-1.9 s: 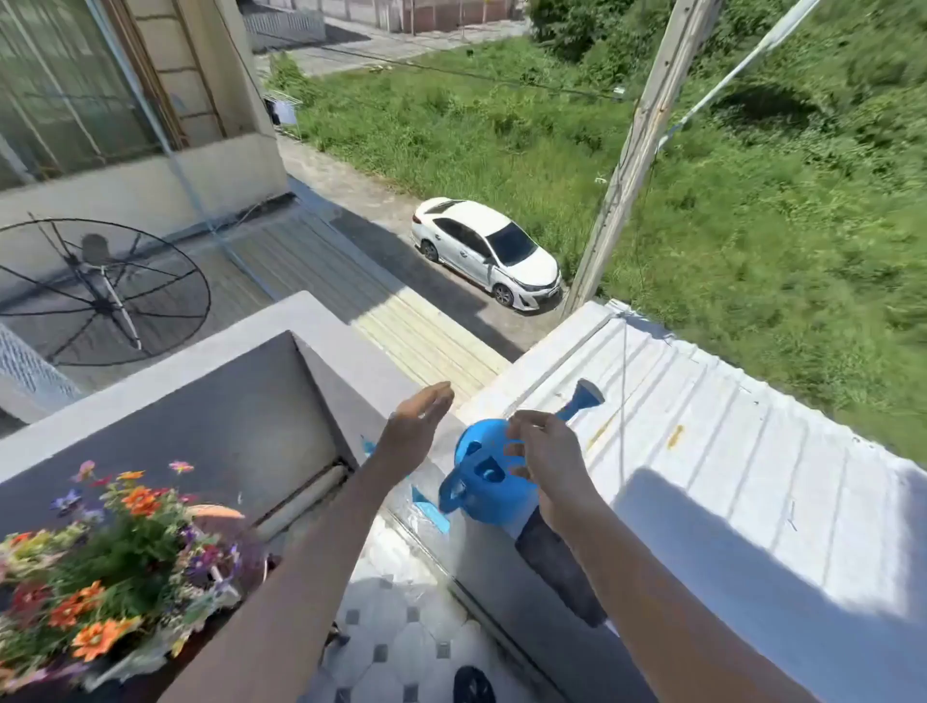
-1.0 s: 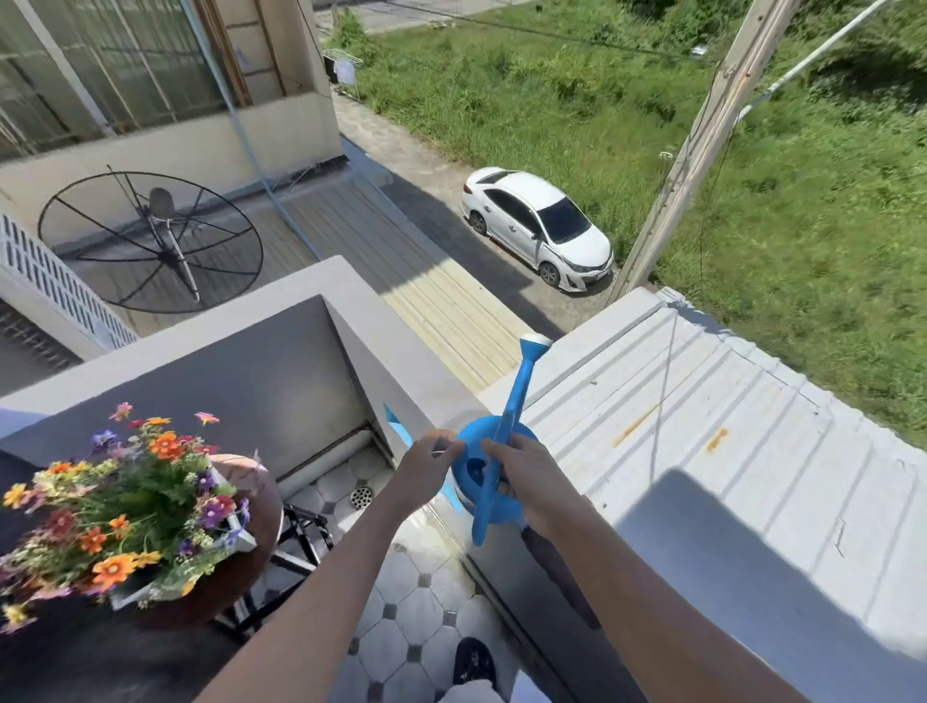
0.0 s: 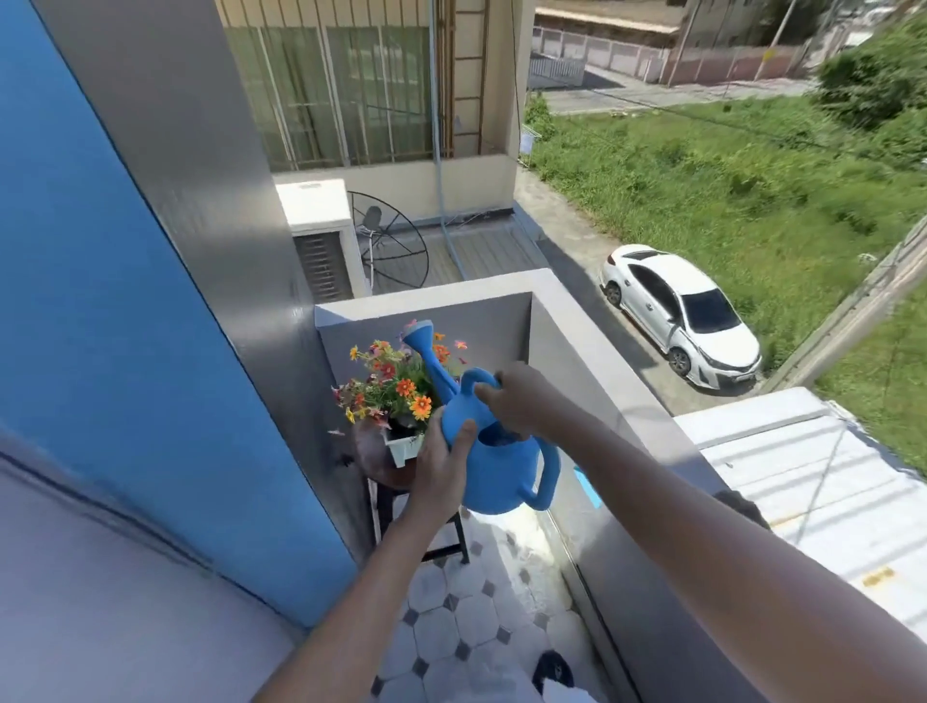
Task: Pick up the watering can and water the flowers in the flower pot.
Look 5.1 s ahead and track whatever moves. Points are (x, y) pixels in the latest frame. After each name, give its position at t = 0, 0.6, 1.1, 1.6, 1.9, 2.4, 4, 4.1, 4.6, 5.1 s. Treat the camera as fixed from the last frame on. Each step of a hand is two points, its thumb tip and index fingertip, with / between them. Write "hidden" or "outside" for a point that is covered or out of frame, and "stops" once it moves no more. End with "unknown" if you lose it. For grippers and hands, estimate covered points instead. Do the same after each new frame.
blue watering can: (495, 452) (458, 451) (466, 439) (503, 423) (524, 428) (493, 438) (538, 481) (538, 477) (497, 463) (480, 446)
left hand: (473, 415)/(470, 405) (426, 401)/(428, 417) (435, 388)/(437, 411) (475, 366)/(478, 397) (497, 370)/(499, 399) (465, 379)/(467, 406) (508, 423)/(504, 443) (506, 422)/(501, 442) (465, 410)/(465, 429) (450, 387)/(450, 413)
right hand: (479, 382)/(501, 407) (448, 374)/(444, 368) (446, 358)/(457, 364) (486, 340)/(501, 354) (510, 346)/(521, 371) (468, 350)/(491, 370) (517, 389)/(528, 395) (517, 387)/(527, 395) (470, 369)/(491, 389) (461, 356)/(480, 382)

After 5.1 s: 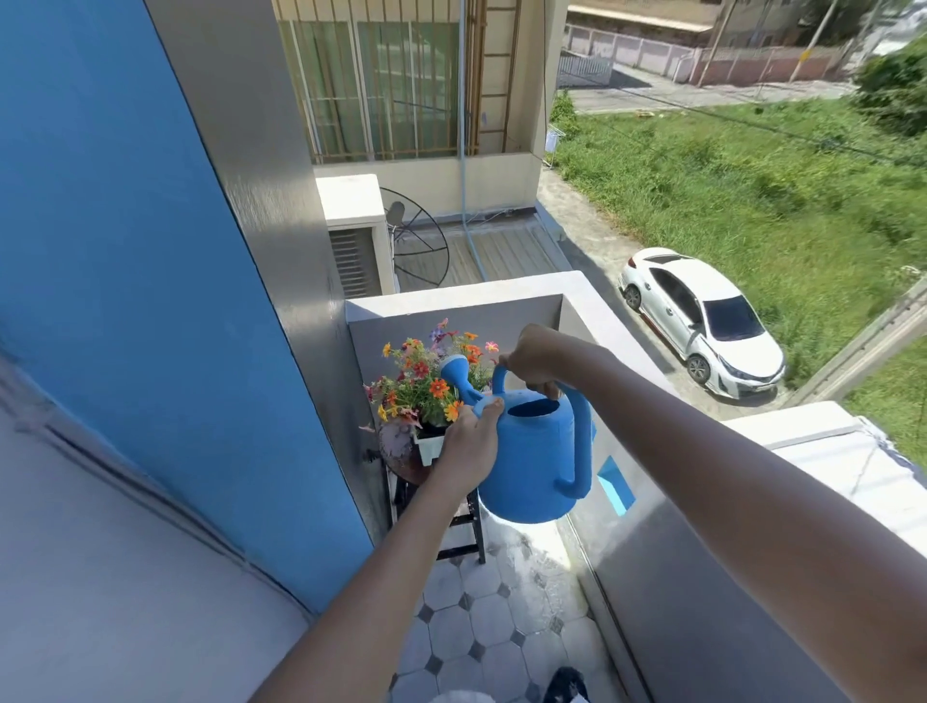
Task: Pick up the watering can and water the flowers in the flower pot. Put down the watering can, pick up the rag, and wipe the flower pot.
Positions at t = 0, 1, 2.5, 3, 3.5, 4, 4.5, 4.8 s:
blue watering can: (530, 454) (511, 454) (550, 451) (576, 429) (699, 413) (724, 430) (716, 432) (724, 434)
left hand: (499, 392)/(495, 417) (475, 398)/(470, 418) (528, 400)/(521, 409) (571, 383)/(556, 375) (696, 386)/(690, 393) (717, 403)/(731, 404) (713, 401)/(715, 399) (758, 375)/(752, 365)
right hand: (510, 360)/(530, 388) (484, 361)/(499, 371) (542, 367)/(551, 385) (589, 356)/(585, 388) (734, 363)/(727, 374) (764, 388)/(746, 395) (754, 394)/(738, 402) (813, 432)/(801, 436)

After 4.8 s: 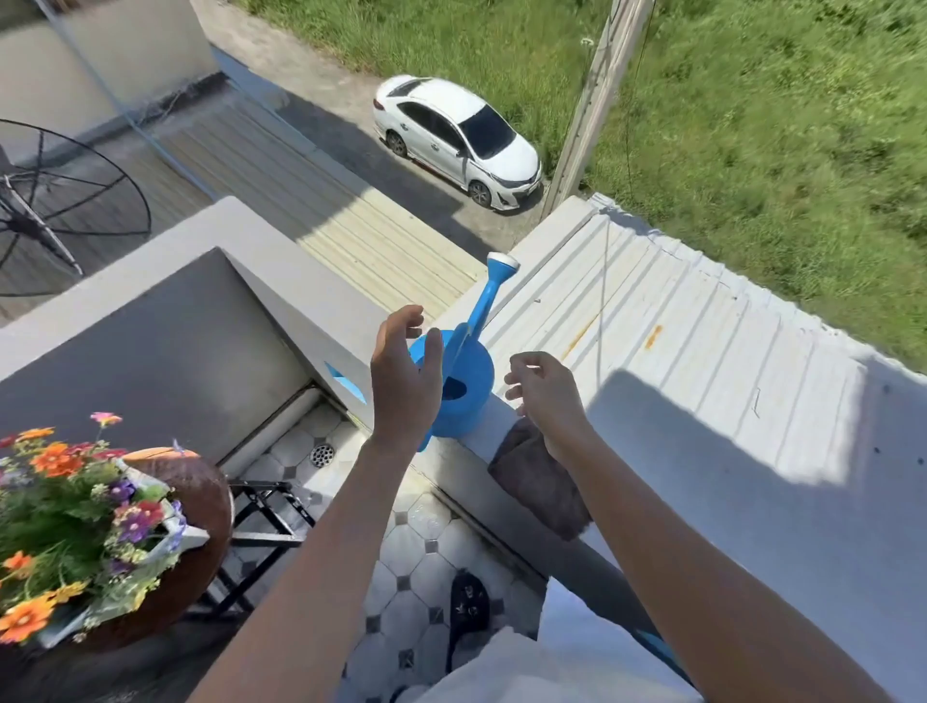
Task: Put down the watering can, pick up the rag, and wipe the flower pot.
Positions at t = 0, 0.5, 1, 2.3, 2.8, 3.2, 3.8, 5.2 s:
dark brown rag: (536, 478) (553, 477) (533, 452) (177, 606) (198, 489) (194, 470) (142, 519) outside
white flower pot with colorful flowers: (80, 536) (80, 536) (80, 536) (93, 515) (122, 516) (128, 527) (55, 497) outside
left hand: (431, 331)/(424, 313) (542, 448)/(526, 437) (514, 449)/(498, 437) (91, 676)/(120, 663) (74, 602)/(88, 597) (91, 603)/(108, 590) outside outside
right hand: (517, 359)/(511, 365) (577, 476)/(566, 463) (556, 486)/(547, 462) (198, 598)/(203, 579) (196, 500)/(211, 479) (191, 485)/(204, 470) (139, 503)/(163, 493) outside

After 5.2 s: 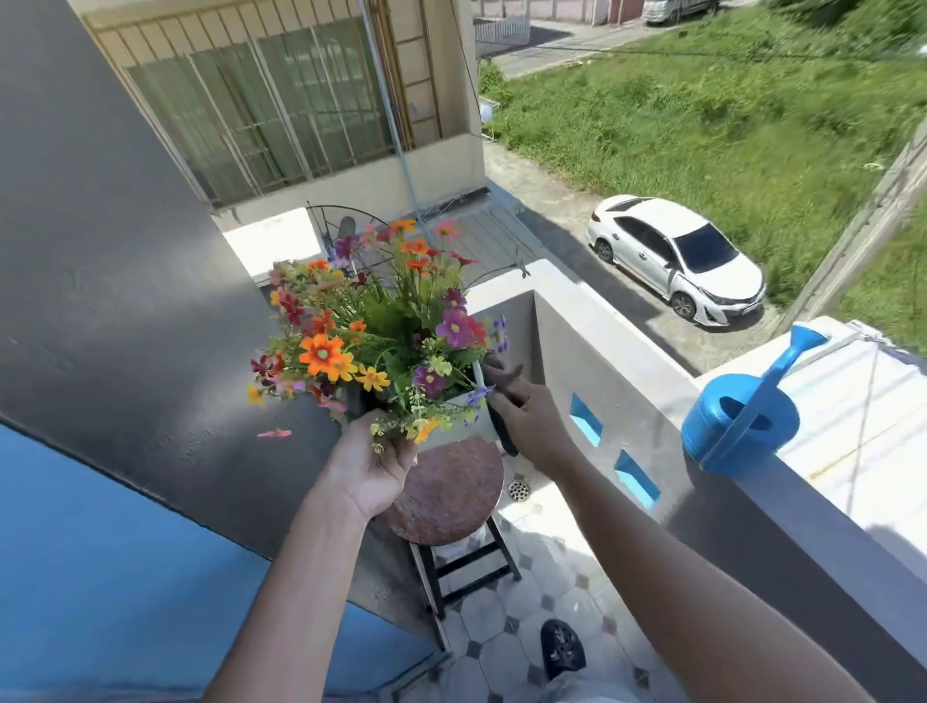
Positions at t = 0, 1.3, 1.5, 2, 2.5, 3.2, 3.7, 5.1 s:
dark brown rag: (503, 406) (523, 354) (526, 375) (497, 394) (502, 429) (517, 385) (503, 434) (542, 386)
white flower pot with colorful flowers: (384, 341) (406, 355) (417, 364) (445, 317) (423, 356) (421, 356) (418, 370) (435, 366)
left hand: (397, 412)/(403, 408) (396, 425)/(407, 427) (385, 419)/(391, 422) (401, 418)/(421, 435) (385, 414)/(404, 422) (376, 421)/(393, 422) (364, 424)/(380, 425) (361, 419)/(375, 425)
right hand: (493, 394)/(475, 389) (488, 320)/(498, 330) (482, 345)/(503, 352) (507, 360)/(512, 357) (493, 375)/(503, 393) (505, 325)/(506, 362) (487, 394)/(493, 431) (537, 349)/(532, 352)

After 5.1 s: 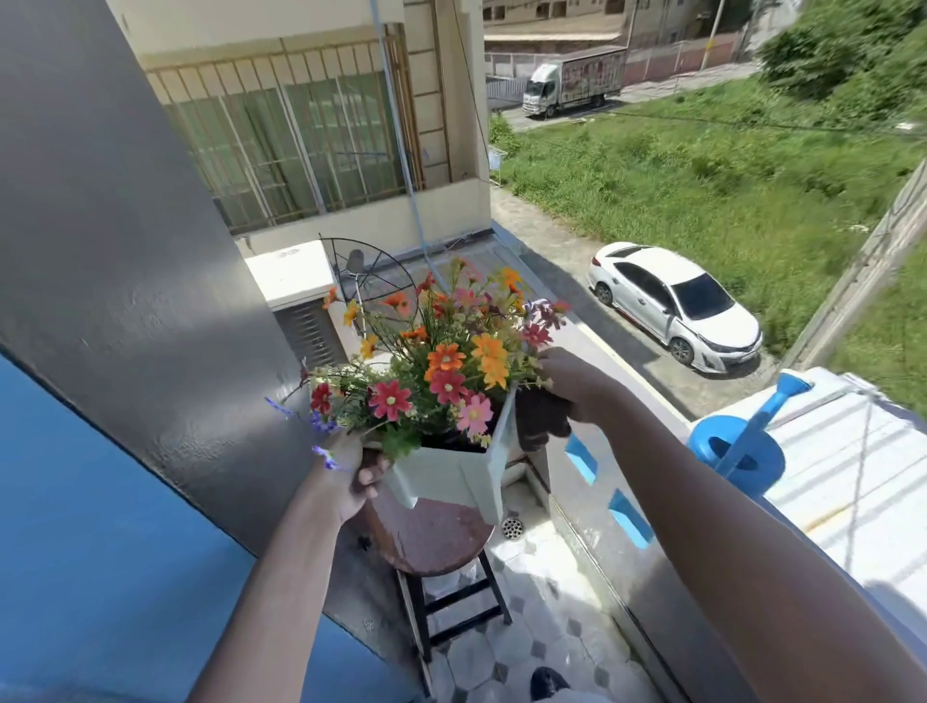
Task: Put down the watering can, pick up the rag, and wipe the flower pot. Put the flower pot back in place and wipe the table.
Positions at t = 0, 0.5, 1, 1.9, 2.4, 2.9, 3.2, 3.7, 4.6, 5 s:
dark brown rag: (539, 416) (520, 437) (495, 454) (487, 450) (488, 421) (492, 404) (489, 402) (464, 410) (386, 516) (420, 499)
white flower pot with colorful flowers: (439, 391) (460, 370) (465, 369) (418, 370) (402, 371) (412, 371) (417, 365) (399, 376) (342, 375) (342, 379)
left hand: (367, 439)/(380, 445) (393, 441)/(420, 450) (446, 451)/(477, 469) (396, 458)/(410, 448) (389, 439)/(394, 434) (409, 441)/(427, 428) (409, 427)/(425, 418) (396, 431)/(407, 423) (340, 420)/(350, 407) (344, 421)/(350, 412)
right hand: (535, 381)/(530, 383) (523, 388)/(529, 391) (517, 416)/(524, 428) (500, 382)/(483, 396) (483, 399)/(481, 425) (496, 379)/(485, 379) (487, 388)/(487, 398) (464, 389)/(464, 401) (381, 538)/(386, 541) (428, 514)/(409, 503)

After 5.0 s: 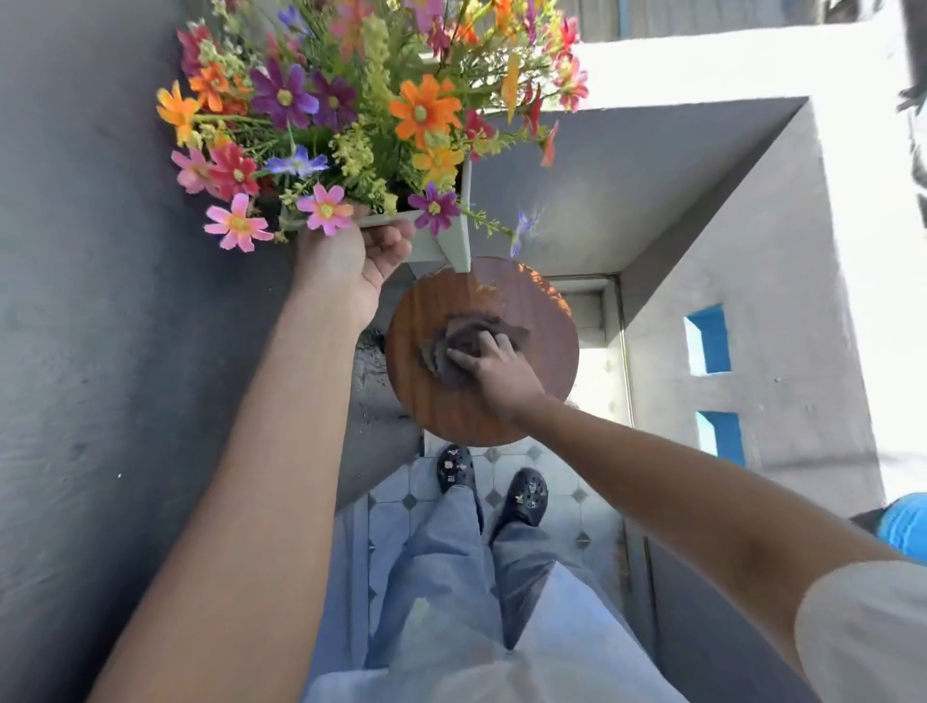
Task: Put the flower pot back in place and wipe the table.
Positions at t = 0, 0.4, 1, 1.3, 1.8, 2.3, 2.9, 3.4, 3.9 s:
dark brown rag: (466, 348) (535, 298) (460, 343) (416, 371) (500, 261) (439, 296) (560, 314) (472, 385) (559, 313)
white flower pot with colorful flowers: (369, 123) (372, 115) (371, 128) (371, 112) (371, 106) (385, 134) (402, 150) (409, 144) (408, 144)
left hand: (361, 222)/(372, 216) (370, 219)/(379, 211) (365, 223)/(370, 218) (367, 201)/(376, 196) (369, 192)/(383, 184) (377, 213)/(389, 207) (401, 229)/(416, 223) stops
right hand: (471, 375)/(450, 345) (558, 321)/(541, 306) (468, 387)/(466, 359) (430, 410)/(412, 385) (500, 292)/(487, 265) (420, 325)/(412, 301) (563, 343)/(552, 316) (472, 429)/(456, 400) (562, 339)/(546, 316)

